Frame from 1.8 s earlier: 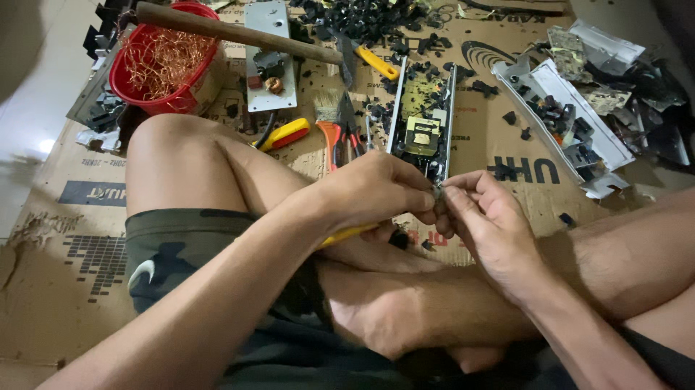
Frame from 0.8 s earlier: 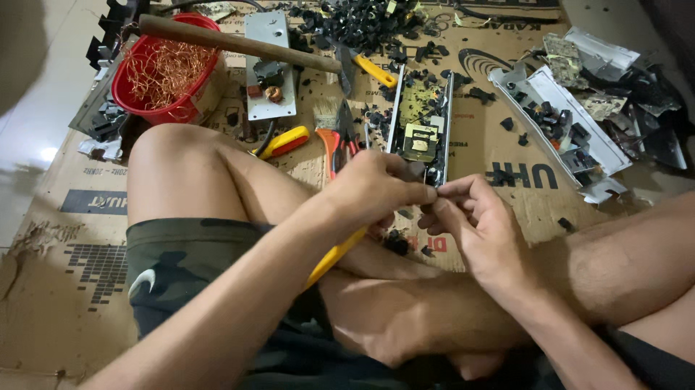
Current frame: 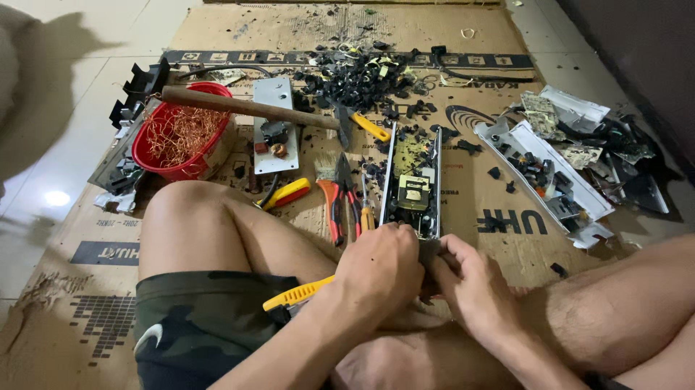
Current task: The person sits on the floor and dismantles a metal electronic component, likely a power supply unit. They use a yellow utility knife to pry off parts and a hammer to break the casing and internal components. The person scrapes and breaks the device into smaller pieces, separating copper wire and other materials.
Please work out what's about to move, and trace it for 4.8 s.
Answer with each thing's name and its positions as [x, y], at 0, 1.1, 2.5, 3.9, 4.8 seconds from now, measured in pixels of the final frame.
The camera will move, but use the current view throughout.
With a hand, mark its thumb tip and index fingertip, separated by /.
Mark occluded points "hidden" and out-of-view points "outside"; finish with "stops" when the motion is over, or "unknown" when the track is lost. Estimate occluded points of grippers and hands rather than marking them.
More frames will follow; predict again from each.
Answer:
yellow utility knife: [309, 289] [285, 296] [269, 305] [266, 317] [266, 314]
small taped coil component: [430, 258] [421, 260] [432, 245] [438, 249] [440, 244]
left hand: [402, 262]/[402, 259] [398, 262]/[394, 263] [422, 241]/[420, 254] [422, 260]/[434, 263] [418, 254]/[434, 253]
right hand: [429, 257]/[422, 266] [424, 258]/[423, 253] [446, 242]/[437, 235] [447, 226]/[440, 250] [453, 230]/[441, 247]

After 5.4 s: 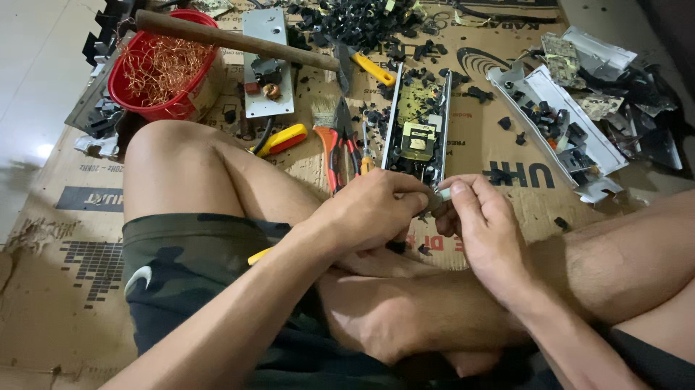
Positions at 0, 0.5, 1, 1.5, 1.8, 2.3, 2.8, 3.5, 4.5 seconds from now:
yellow utility knife: [261, 256] [259, 264] [253, 254] [341, 272] [347, 259] hidden hidden hidden [322, 232]
small taped coil component: [443, 195] [448, 192] [443, 193] [434, 196] [452, 192] [451, 186] [460, 183] [462, 184] hidden
left hand: [424, 202]/[437, 200] [424, 198]/[439, 193] [416, 196]/[428, 196] [405, 186]/[412, 192] [412, 185]/[415, 188] [429, 177]/[436, 195] [438, 198]/[450, 182] [437, 206]/[446, 189] [367, 140]/[380, 156]
right hand: [459, 187]/[437, 192] [463, 187]/[443, 178] [461, 188]/[439, 184] [454, 192]/[433, 187] [462, 194]/[449, 174] [465, 187]/[456, 174] [467, 182]/[457, 167] [467, 184]/[457, 168] [509, 155]/[498, 152]

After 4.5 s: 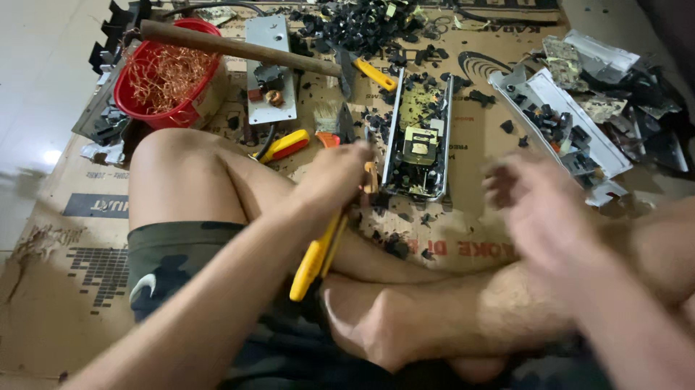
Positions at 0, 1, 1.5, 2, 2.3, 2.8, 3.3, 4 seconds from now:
yellow utility knife: [324, 241] [319, 194] [322, 203] [324, 204] [327, 203] [316, 195] [300, 218] [269, 262]
small taped coil component: hidden hidden hidden hidden hidden [432, 149] [462, 192] [451, 193]
left hand: [368, 149]/[381, 164] [353, 154]/[338, 151] [348, 158]/[334, 150] [344, 155]/[332, 150] [346, 153]/[334, 148] [340, 150]/[345, 145] [446, 163]/[439, 193] [435, 189]/[419, 215]
right hand: [509, 163]/[497, 160] [400, 180]/[398, 157] [399, 181]/[400, 164] [396, 182]/[406, 178] [396, 184]/[405, 173] [430, 156]/[444, 155] [469, 188]/[451, 172] [461, 195]/[449, 187]

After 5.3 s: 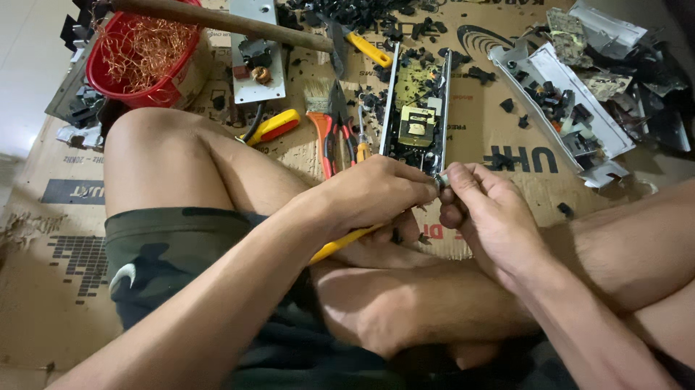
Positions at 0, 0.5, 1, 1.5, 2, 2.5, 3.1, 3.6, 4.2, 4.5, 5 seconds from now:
yellow utility knife: [345, 241] [353, 254] [349, 244] [361, 248] [360, 253] [355, 247] [348, 267] [350, 243] [348, 260] stops
left hand: [435, 192]/[443, 193] [435, 184]/[439, 182] [434, 192]/[437, 181] [448, 179]/[438, 175] [446, 188]/[441, 170] [434, 192]/[423, 186] [438, 187]/[429, 188] [413, 168]/[405, 167] [428, 171]/[424, 168] [430, 189]/[442, 175] [437, 188]/[446, 175]
right hand: [458, 165]/[442, 182] [461, 168]/[447, 180] [458, 171]/[446, 183] [469, 171]/[448, 176] [456, 174]/[442, 186] [443, 174]/[437, 185] [463, 164]/[455, 175] [463, 162]/[446, 173] [458, 168]/[448, 162] [461, 169]/[450, 166] [458, 170]/[449, 168]

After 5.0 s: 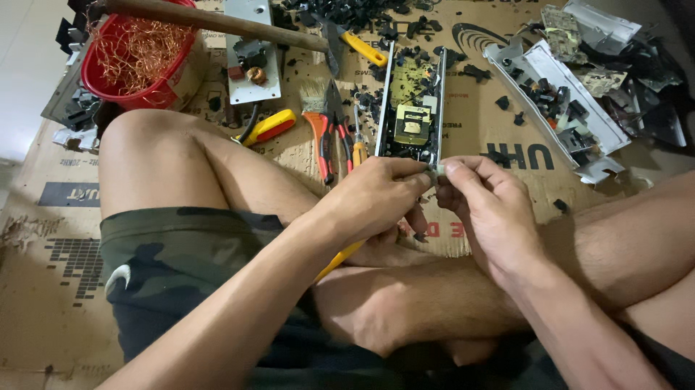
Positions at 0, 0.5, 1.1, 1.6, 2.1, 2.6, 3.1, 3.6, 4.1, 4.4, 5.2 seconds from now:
yellow utility knife: [343, 256] [342, 256] [335, 246] [341, 236] [339, 238] [342, 247] [351, 233] [364, 239] [311, 164] [262, 106] [262, 106]
small taped coil component: [438, 169] [436, 172] [431, 176] [424, 180] [421, 181] [421, 183] [448, 162] hidden hidden hidden hidden
open metal power supply with circuit board: [413, 109] [413, 109] [413, 109] [413, 109] [413, 109] [413, 109] [413, 109] [413, 109] [412, 110] [439, 123] [447, 115]
left hand: [429, 184]/[438, 171] [423, 184]/[433, 175] [418, 179]/[412, 169] [413, 180]/[410, 182] [397, 181]/[398, 177] [409, 190]/[407, 195] [396, 169]/[388, 178] [398, 191]/[401, 178] [324, 117]/[323, 122] [305, 124]/[259, 77] [331, 156]/[330, 141]
right hand: [450, 166]/[442, 164] [449, 172]/[438, 169] [449, 174]/[438, 169] [431, 186]/[418, 172] [430, 187]/[425, 169] [427, 186]/[426, 172] [462, 164]/[454, 163] [589, 99]/[552, 117] [421, 165]/[442, 149] [445, 179]/[464, 162] [419, 170]/[449, 154]

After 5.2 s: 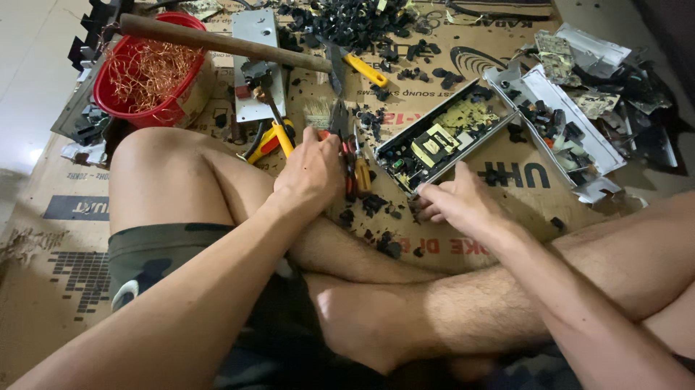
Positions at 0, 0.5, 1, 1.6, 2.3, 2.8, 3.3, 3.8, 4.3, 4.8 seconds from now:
red and black pliers: [342, 141] [338, 134] [342, 128] [328, 135] [362, 144] [400, 64] [378, 147] [375, 101] [345, 137] [345, 137]
small amber-handled screwdriver: [361, 159] [361, 159] [361, 159] [366, 163] [451, 95] [457, 95] [463, 91] [457, 93] [458, 70] [461, 72]
left hand: [332, 173]/[332, 158] [341, 153]/[313, 140] [358, 165]/[334, 151] [350, 168]/[344, 170] [343, 174]/[337, 146] [360, 119]/[360, 92] [355, 181]/[343, 143] [338, 154]/[338, 123] [310, 84]/[300, 58] [290, 52]/[281, 38]
right hand: [419, 188]/[447, 172] [438, 180]/[443, 160] [403, 168]/[441, 148] [374, 180]/[386, 174] [471, 113]/[485, 115] [474, 111]/[481, 119] [471, 113]/[485, 115] [466, 111]/[480, 114] [433, 123]/[479, 114] [436, 120]/[478, 115]

